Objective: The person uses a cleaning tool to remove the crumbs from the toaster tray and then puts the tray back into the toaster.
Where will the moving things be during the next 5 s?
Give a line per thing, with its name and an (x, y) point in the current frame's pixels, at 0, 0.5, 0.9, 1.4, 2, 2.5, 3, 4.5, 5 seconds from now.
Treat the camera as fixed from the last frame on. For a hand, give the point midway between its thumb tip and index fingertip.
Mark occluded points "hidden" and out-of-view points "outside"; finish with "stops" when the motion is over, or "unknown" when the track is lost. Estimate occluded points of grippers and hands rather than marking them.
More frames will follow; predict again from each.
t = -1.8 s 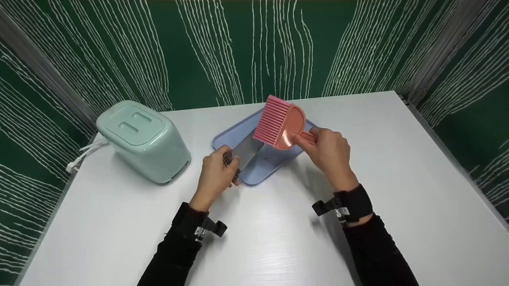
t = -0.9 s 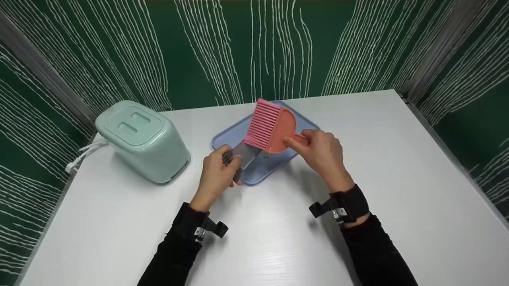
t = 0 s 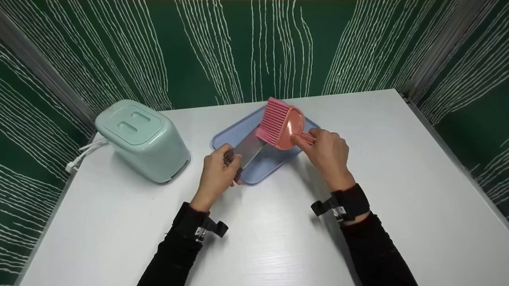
pink hand brush: (285, 126) (289, 126) (290, 128) (291, 129) (272, 134) (261, 144) (265, 142) (280, 135) (287, 130)
metal crumb tray: (248, 149) (249, 148) (249, 145) (249, 144) (238, 151) (230, 152) (234, 151) (244, 146) (244, 146)
right hand: (313, 141) (316, 141) (316, 142) (318, 143) (305, 145) (298, 152) (300, 152) (308, 146) (316, 143)

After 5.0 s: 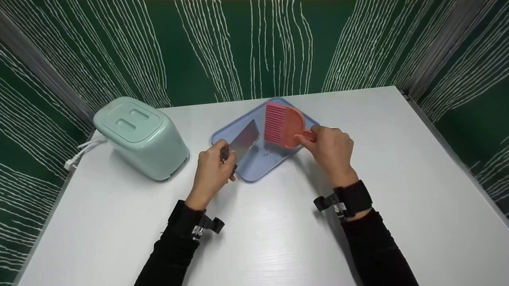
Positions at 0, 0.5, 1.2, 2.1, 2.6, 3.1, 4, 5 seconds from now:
pink hand brush: (286, 127) (272, 129) (264, 141) (270, 137) (275, 134) (279, 132) (283, 117) (279, 124)
metal crumb tray: (243, 143) (238, 146) (234, 149) (240, 147) (242, 146) (245, 145) stops
right hand: (315, 140) (305, 141) (301, 147) (304, 142) (309, 140) (310, 139) (312, 133) (309, 140)

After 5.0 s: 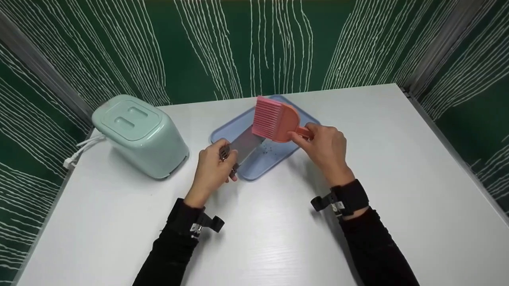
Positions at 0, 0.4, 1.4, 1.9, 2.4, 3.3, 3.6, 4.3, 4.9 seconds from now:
pink hand brush: (279, 122) (283, 121) (282, 127) (286, 129) (280, 159) (268, 169) (268, 167) (274, 160) (279, 152)
metal crumb tray: (246, 145) (246, 144) (247, 140) (244, 137) (244, 135) (249, 136) (252, 136) stops
right hand: (309, 138) (312, 137) (311, 140) (315, 142) (315, 165) (299, 174) (304, 171) (310, 164) (304, 158)

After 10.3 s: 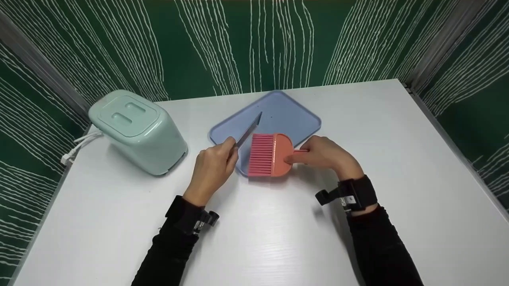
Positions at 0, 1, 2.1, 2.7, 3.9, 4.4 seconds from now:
pink hand brush: (274, 155) (285, 139) (303, 122) (319, 115) (353, 121) (354, 119)
right hand: (309, 159) (316, 148) (327, 137) (340, 133) (372, 139) (373, 137)

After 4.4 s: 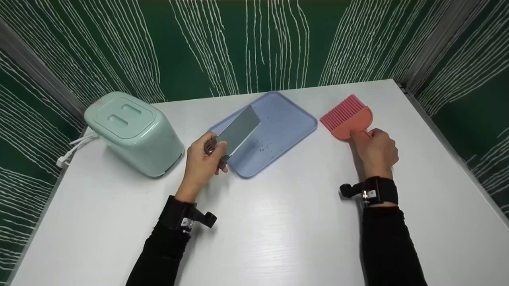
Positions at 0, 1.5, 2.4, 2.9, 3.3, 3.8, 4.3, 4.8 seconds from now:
pink hand brush: (349, 120) (346, 130) stops
metal crumb tray: (238, 132) (235, 130) (244, 127) (253, 127) (253, 126) (251, 129) (251, 133) (244, 141)
left hand: (234, 143) (236, 141) (243, 138) (255, 143) (261, 147) (258, 147) (235, 134) (222, 127)
right hand: (369, 137) (349, 127) (283, 137) (261, 150) (259, 148) (261, 147) (262, 148) (258, 155)

